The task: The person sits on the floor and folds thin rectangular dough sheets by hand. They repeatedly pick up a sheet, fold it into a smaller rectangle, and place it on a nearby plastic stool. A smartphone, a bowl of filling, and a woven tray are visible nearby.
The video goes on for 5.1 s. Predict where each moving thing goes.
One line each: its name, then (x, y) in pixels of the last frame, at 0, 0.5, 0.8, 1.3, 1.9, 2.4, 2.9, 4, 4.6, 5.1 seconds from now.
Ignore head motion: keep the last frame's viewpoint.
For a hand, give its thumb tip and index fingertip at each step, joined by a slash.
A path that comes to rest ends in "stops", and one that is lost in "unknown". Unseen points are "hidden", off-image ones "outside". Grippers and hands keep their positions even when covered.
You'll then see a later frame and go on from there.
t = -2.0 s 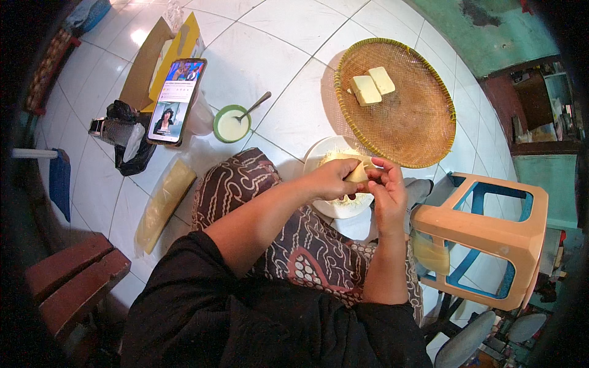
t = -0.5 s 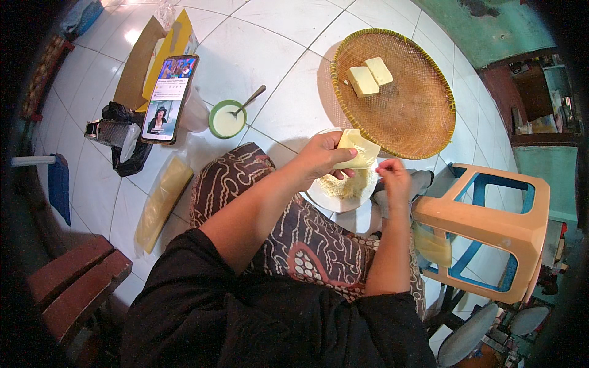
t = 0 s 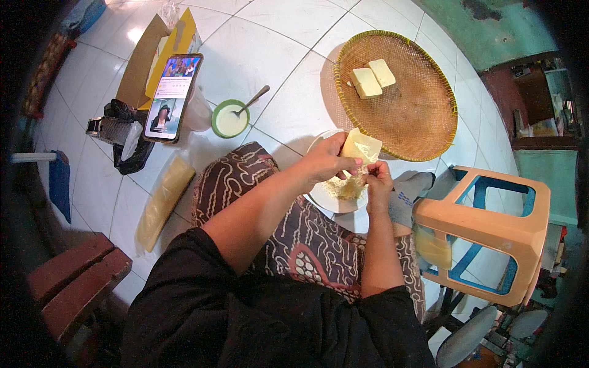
pale yellow dough sheets: (361, 149) (359, 150) (359, 153) (362, 168) (359, 168) (361, 169) (362, 171) (359, 168) stops
left hand: (363, 162)/(359, 146) (355, 169)/(356, 142) (350, 172)/(358, 143) (349, 187)/(362, 164) (369, 167)/(359, 164) (362, 183)/(365, 173) (364, 184)/(364, 173) (362, 174)/(361, 167) (366, 177)/(364, 171) (364, 179)/(361, 172)
right hand: (364, 175)/(367, 168) (369, 174)/(375, 164) (387, 170)/(393, 161) (384, 172)/(381, 161) (388, 173)/(389, 156) (378, 179)/(379, 160) (378, 179)/(382, 151) (386, 175)/(385, 153) (370, 175)/(375, 152) (377, 173)/(381, 148)

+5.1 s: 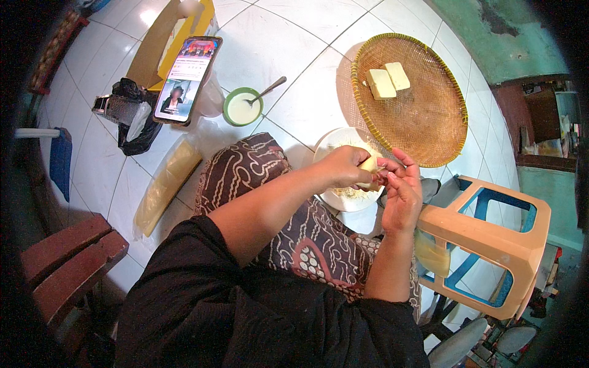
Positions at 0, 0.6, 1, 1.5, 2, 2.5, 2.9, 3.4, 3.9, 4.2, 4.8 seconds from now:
pale yellow dough sheets: (370, 166) (380, 158) (393, 168) (387, 171) (387, 180) (388, 182) (387, 172) (386, 179) (385, 181) stops
left hand: (374, 179)/(371, 172) (385, 165)/(387, 149) (389, 171)/(390, 161) (380, 164)/(384, 162) (371, 157)/(381, 163) (369, 152)/(379, 159) (378, 160)/(381, 161) (375, 156)/(380, 164) (370, 158)/(377, 165) (368, 153)/(377, 164) (369, 151)/(379, 165)
right hand: (389, 175)/(394, 150) (399, 187)/(376, 160) (396, 181)/(392, 159) (384, 176)/(382, 154) (377, 180)/(385, 158) (376, 181)/(387, 160) (386, 177)/(387, 158) (384, 179)/(389, 157) (373, 181)/(380, 162) (369, 189)/(376, 166) (367, 186)/(371, 164)

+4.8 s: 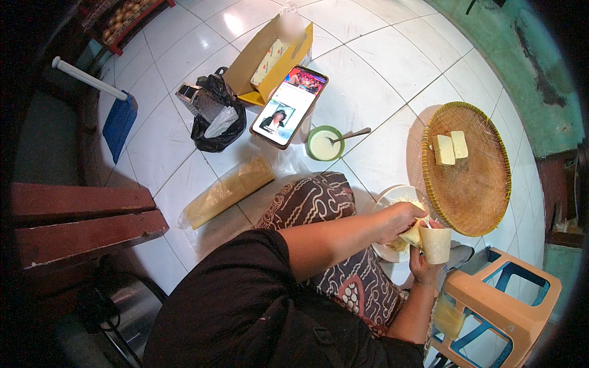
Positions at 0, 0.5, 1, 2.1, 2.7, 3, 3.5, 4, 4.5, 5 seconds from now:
pale yellow dough sheets: (428, 241) (429, 224) (423, 226) (421, 228) (420, 226) (423, 222) (412, 225) (412, 222) (411, 225) (406, 227)
left hand: (425, 212)/(429, 226) (430, 218)/(422, 229) (429, 223)/(426, 227) (428, 217)/(425, 219) (425, 211)/(425, 215) (425, 207)/(426, 211) (420, 210)/(420, 213) (420, 208)/(418, 212) (420, 210)/(417, 212) (419, 210)/(414, 215)
right hand: (415, 241)/(423, 223) (431, 233)/(423, 224) (424, 233)/(409, 228) (428, 231)/(422, 217) (433, 229)/(424, 221) (436, 233)/(439, 229) (412, 236)/(421, 219) (413, 235)/(418, 221) (416, 235)/(418, 225) (417, 232)/(418, 224)

